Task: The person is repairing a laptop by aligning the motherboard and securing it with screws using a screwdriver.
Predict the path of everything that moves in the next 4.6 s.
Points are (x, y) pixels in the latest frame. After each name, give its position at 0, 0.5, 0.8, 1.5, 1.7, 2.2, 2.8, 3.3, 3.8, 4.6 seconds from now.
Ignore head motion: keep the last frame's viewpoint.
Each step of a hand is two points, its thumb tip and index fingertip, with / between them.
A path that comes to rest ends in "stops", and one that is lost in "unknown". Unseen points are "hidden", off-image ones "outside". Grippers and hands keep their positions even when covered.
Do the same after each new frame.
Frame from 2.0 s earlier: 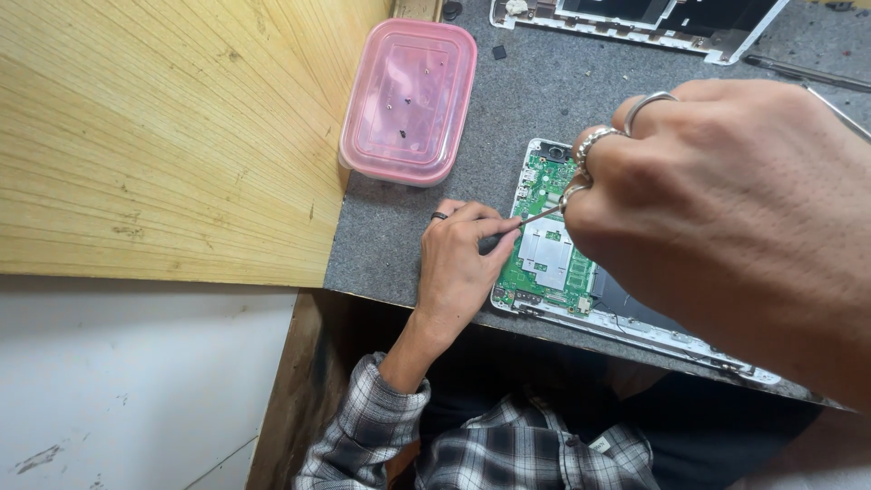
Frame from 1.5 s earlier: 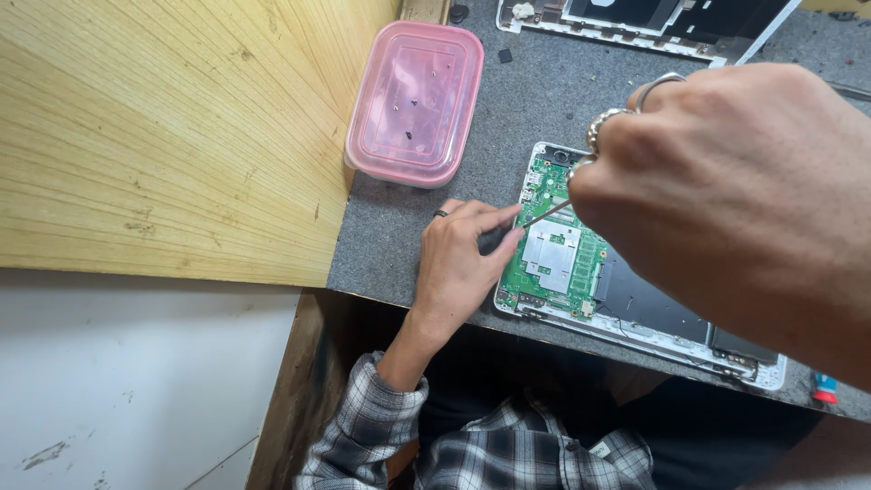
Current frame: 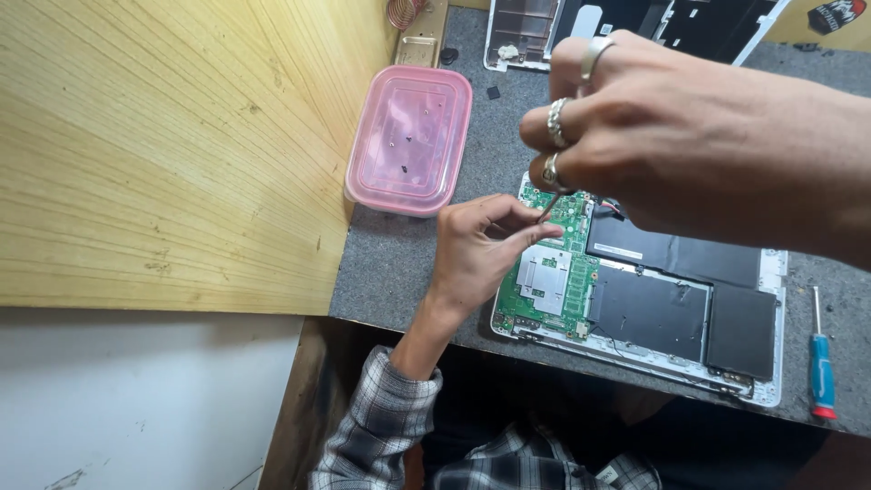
long black-handled screwdriver: (559, 195) (555, 202) (574, 196) (573, 221) (560, 200) (568, 186) (567, 204) (560, 216) (547, 198) (533, 169)
left hand: (562, 238)/(548, 221) (555, 241)/(547, 229) (544, 237)/(565, 226) (558, 263)/(552, 225) (548, 243)/(556, 218) (547, 234)/(548, 213) (546, 235)/(557, 207) (555, 242)/(557, 220) (537, 240)/(547, 212) (395, 215)/(385, 188)
right hand: (586, 165)/(584, 195) (586, 179)/(620, 169) (587, 218)/(560, 147) (552, 210)/(702, 191) (613, 206)/(569, 173) (616, 195)/(577, 159) (587, 189)/(614, 185) (561, 203)/(607, 161) (557, 175)/(593, 182) (539, 173)/(531, 147)

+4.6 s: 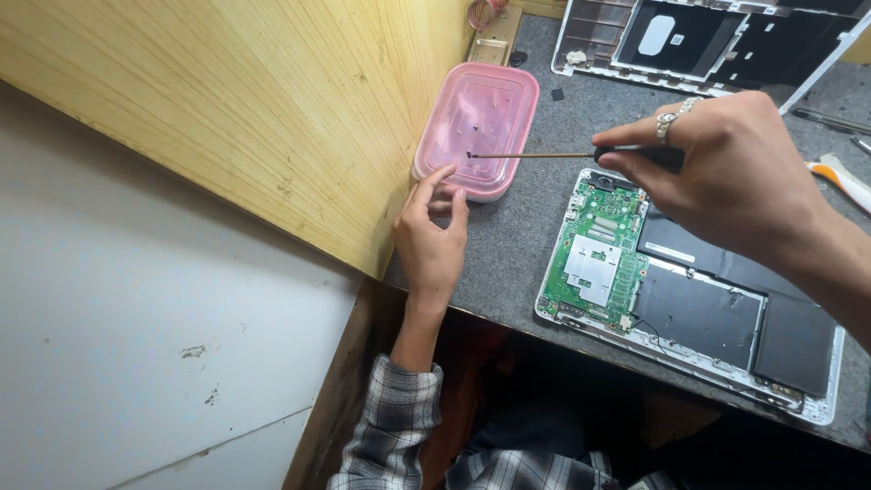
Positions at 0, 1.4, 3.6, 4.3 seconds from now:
long black-handled screwdriver: (599, 155) hidden hidden (815, 273)
small black screw: (470, 155) hidden hidden (645, 275)
left hand: (460, 193)/(454, 167) (630, 247)/(631, 226) (646, 250)/(654, 226) (634, 280)/(646, 267)

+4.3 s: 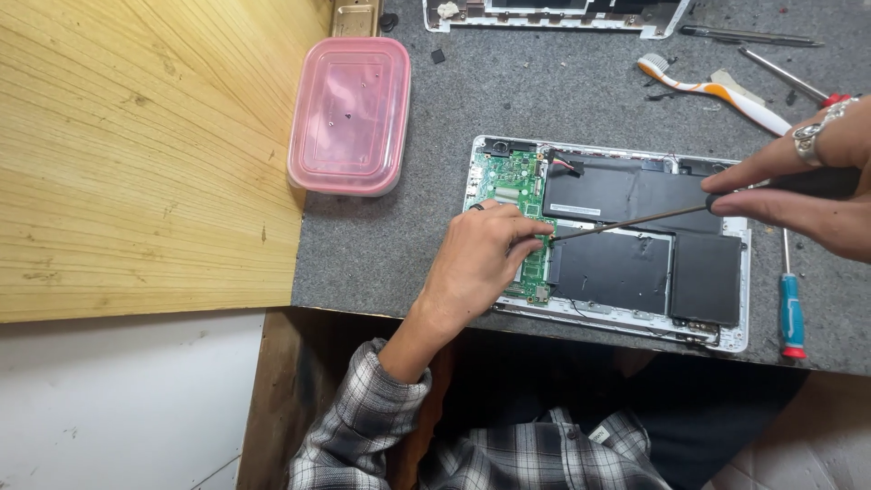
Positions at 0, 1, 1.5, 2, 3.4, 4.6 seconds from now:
long black-handled screwdriver: (712, 206) (635, 206) (607, 192) (624, 193) (634, 182) (656, 179)
left hand: (543, 246)/(553, 230) (578, 239)/(589, 206) (577, 228)/(584, 213) (581, 225)/(592, 210) (585, 229)/(583, 222) (428, 268)/(426, 267)
right hand: (720, 209)/(707, 183) (633, 194)/(669, 185) (604, 172)/(643, 173) (614, 170)/(720, 158) (625, 194)/(682, 162) (669, 182)/(699, 143)

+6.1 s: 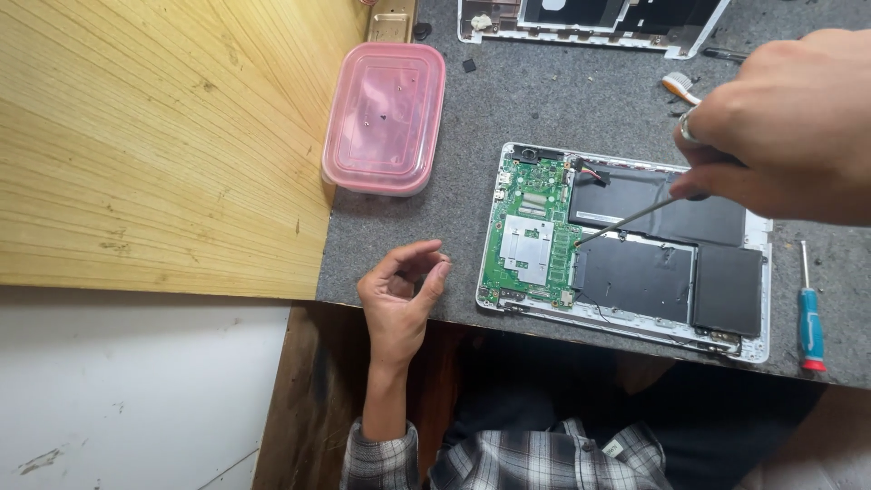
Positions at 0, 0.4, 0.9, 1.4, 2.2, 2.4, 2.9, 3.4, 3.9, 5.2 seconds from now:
long black-handled screwdriver: (680, 196) (679, 194) (679, 205) (755, 167) (701, 137) (703, 136) (690, 134) (632, 96) (604, 95) (595, 91)
small black screw: (576, 246) (574, 245) (577, 246) (558, 202) (528, 134) (526, 136) (522, 139) (524, 153) hidden hidden
left hand: (448, 266)/(440, 244) (448, 265)/(439, 243) (448, 265)/(439, 244) (517, 167)/(519, 146) (518, 141)/(523, 122) (517, 140)/(525, 121) (518, 144)/(527, 133) (514, 160)/(526, 141) (520, 167)/(530, 144) (542, 147)/(570, 127)
right hand: (679, 181)/(750, 172) (708, 192)/(717, 179) (703, 216)/(696, 179) (737, 192)/(735, 165) (682, 158)/(684, 128) (684, 157)/(683, 126) (673, 152)/(682, 132) (624, 114)/(645, 107) (602, 111)/(614, 95) (618, 51)/(596, 35)

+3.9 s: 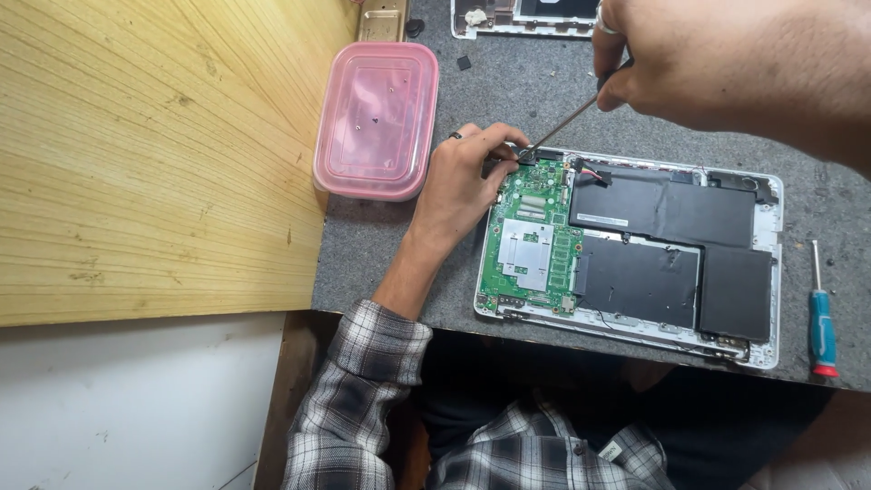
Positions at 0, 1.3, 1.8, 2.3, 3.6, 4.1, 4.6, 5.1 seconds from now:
long black-handled screwdriver: (603, 93) (593, 88) (540, 86) (544, 71) (573, 76) (647, 95) (519, 129) (545, 122)
left hand: (517, 167)/(527, 144) (539, 147)/(568, 127) (531, 144)/(564, 104) (523, 142)/(554, 112) (537, 143)/(545, 119) (540, 147)/(548, 114) (350, 152)/(333, 113) (394, 138)/(374, 99)
right hand: (601, 109)/(613, 93) (617, 46)/(594, 29) (550, 43)/(575, 34) (574, 55)/(545, 50) (593, 69)/(583, 60) (662, 78)/(649, 79) (537, 133)/(518, 108) (561, 130)/(542, 100)

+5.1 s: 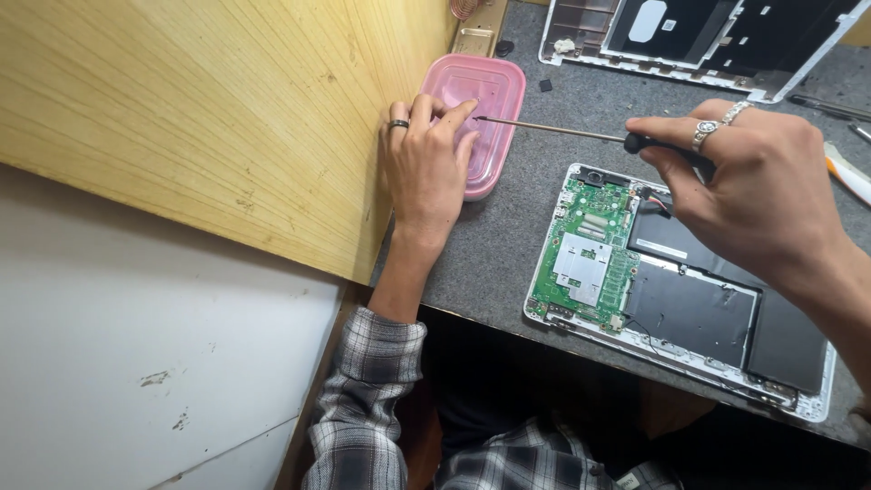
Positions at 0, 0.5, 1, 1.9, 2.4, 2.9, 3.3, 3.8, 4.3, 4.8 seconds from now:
long black-handled screwdriver: (633, 142) (739, 155) (834, 106) hidden hidden (749, 107) (749, 112) (760, 116) (744, 101) (743, 134)
small black screw: (480, 118) (548, 126) (661, 182) (643, 184) (645, 187) hidden hidden hidden hidden hidden
left hand: (478, 140)/(469, 101) (545, 133)/(536, 115) (661, 190)/(652, 185) (646, 188)/(640, 191) (641, 188)/(639, 195) (657, 186)/(661, 175) (693, 173)/(701, 169) (705, 175)/(720, 169) (705, 171)/(691, 162) (680, 171)/(704, 173)
right hand: (647, 151)/(633, 122) (755, 159)/(742, 130) (840, 86)/(866, 81) unknown

